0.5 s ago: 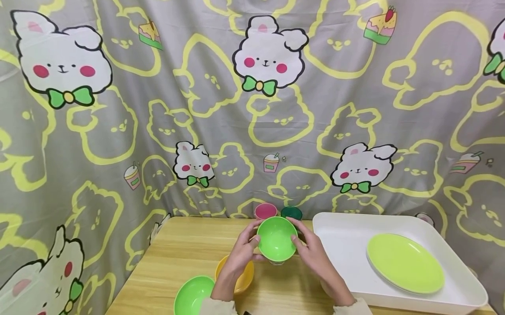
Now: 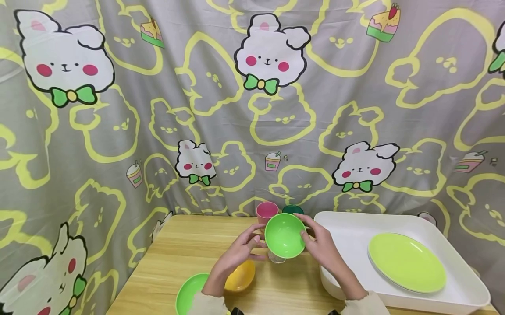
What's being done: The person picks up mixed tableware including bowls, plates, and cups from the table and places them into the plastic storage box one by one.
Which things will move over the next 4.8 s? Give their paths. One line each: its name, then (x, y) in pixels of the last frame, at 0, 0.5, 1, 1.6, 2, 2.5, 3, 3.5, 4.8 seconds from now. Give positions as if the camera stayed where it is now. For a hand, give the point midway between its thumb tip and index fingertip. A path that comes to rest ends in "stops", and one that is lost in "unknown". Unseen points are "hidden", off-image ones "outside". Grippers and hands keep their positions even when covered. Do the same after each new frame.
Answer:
green plastic bowl: (285, 235) (306, 228) (331, 221) (340, 226) (337, 227) (339, 230) stops
orange plastic bowl: (240, 274) (240, 274) (240, 274) (235, 268) (235, 266) (233, 259) (229, 251) (230, 232) (238, 213)
left hand: (264, 233) (250, 243) (239, 257) (240, 254) (238, 252) (235, 248) (227, 241) (221, 225) (227, 213)
right hand: (299, 225) (321, 217) (349, 212) (356, 218) (359, 225) (359, 229) (358, 222) (351, 215) (329, 205)

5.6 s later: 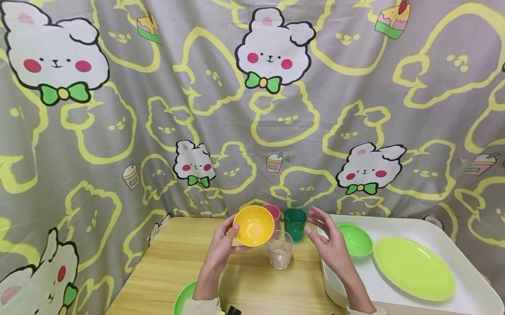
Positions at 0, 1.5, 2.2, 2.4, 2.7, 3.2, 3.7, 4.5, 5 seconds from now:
orange plastic bowl: (253, 226) (279, 235) (291, 239) (306, 233) (331, 229) (355, 235) (362, 246) (352, 251) (351, 252)
green plastic bowl: (186, 300) (186, 300) (186, 300) (186, 300) (186, 300) (197, 305) (196, 310) (199, 277) (203, 252)
left hand: (240, 221) (265, 227) (267, 233) (254, 242) (230, 261) (207, 288) (201, 286) (191, 260) (191, 243)
right hand: (309, 220) (290, 227) (305, 222) (321, 215) (346, 207) (367, 212) (373, 223) (368, 234) (368, 216)

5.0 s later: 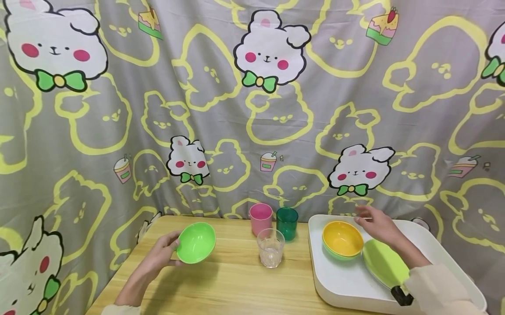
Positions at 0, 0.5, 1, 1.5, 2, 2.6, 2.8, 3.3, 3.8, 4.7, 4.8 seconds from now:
green plastic bowl: (196, 243) (198, 224) (205, 212) (209, 210) (220, 214) (231, 222) (237, 224) (246, 229) (257, 234) (279, 230) (288, 226)
left hand: (182, 239) (182, 222) (189, 213) (193, 211) (206, 215) (217, 221) (222, 222) (233, 225) (245, 228) (254, 228) (255, 229)
right hand: (358, 214) (351, 206) (346, 201) (331, 200) (315, 205) (290, 216) (284, 219) (273, 222) (271, 225) (294, 219) (303, 215)

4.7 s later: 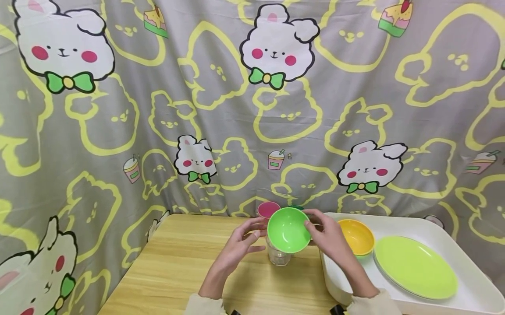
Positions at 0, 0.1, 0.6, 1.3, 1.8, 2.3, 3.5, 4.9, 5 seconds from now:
green plastic bowl: (289, 230) (298, 225) (336, 221) (353, 233) stops
clear cup: (279, 255) (279, 255) (279, 255) (278, 249) (278, 248) (272, 230) (262, 216) (283, 229) (284, 230)
left hand: (263, 227) (264, 229) (277, 240) (278, 243) (277, 242) (268, 223) (256, 211) (276, 223) (277, 224)
right hand: (303, 218) (312, 214) (351, 207) (368, 219) (372, 227) (371, 213) (352, 206) (299, 222) (297, 224)

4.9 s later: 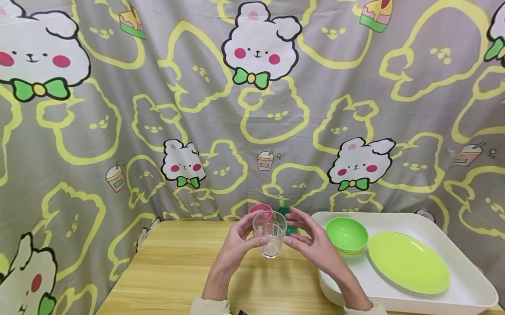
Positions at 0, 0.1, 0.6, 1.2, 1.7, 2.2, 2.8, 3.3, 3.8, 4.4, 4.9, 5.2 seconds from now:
clear cup: (270, 234) (271, 234) (277, 239) (284, 240) (327, 237) (356, 250) (353, 271) (352, 274) stops
pink cup: (260, 211) (260, 211) (260, 211) (260, 211) (260, 211) (262, 221) (262, 222) (258, 227) (251, 233) (243, 237) (240, 235) (244, 237)
left hand: (266, 226) (267, 228) (272, 230) (277, 231) (256, 221) (257, 216) (262, 218) (259, 221) (253, 226) (244, 228) (241, 226) (247, 227)
right hand: (289, 225) (287, 226) (284, 232) (289, 233) (329, 234) (356, 248) (355, 268) (355, 272) (355, 247) (338, 231) (324, 226) (312, 224)

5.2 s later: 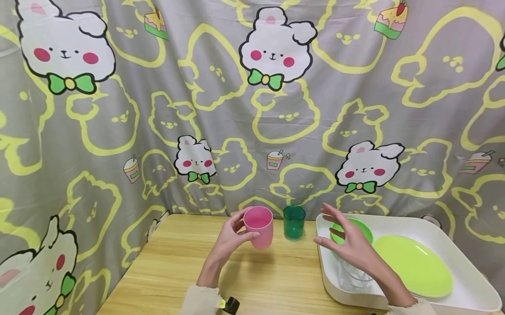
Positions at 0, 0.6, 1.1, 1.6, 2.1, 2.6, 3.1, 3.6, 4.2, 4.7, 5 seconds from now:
pink cup: (259, 227) (264, 232) (266, 233) (268, 236) (277, 236) (321, 229) (357, 235) (362, 252) (359, 256) stops
dark green translucent cup: (294, 222) (294, 222) (294, 222) (294, 222) (294, 222) (294, 222) (295, 220) (293, 219) (274, 218) (251, 221) (247, 220)
left hand: (256, 223) (260, 226) (263, 229) (265, 231) (271, 230) (283, 218) (290, 214) (293, 217) (273, 217) (250, 220) (244, 220)
right hand: (320, 222) (299, 221) (280, 224) (272, 230) (281, 231) (324, 226) (363, 231) (368, 249) (364, 255) (367, 237) (362, 228)

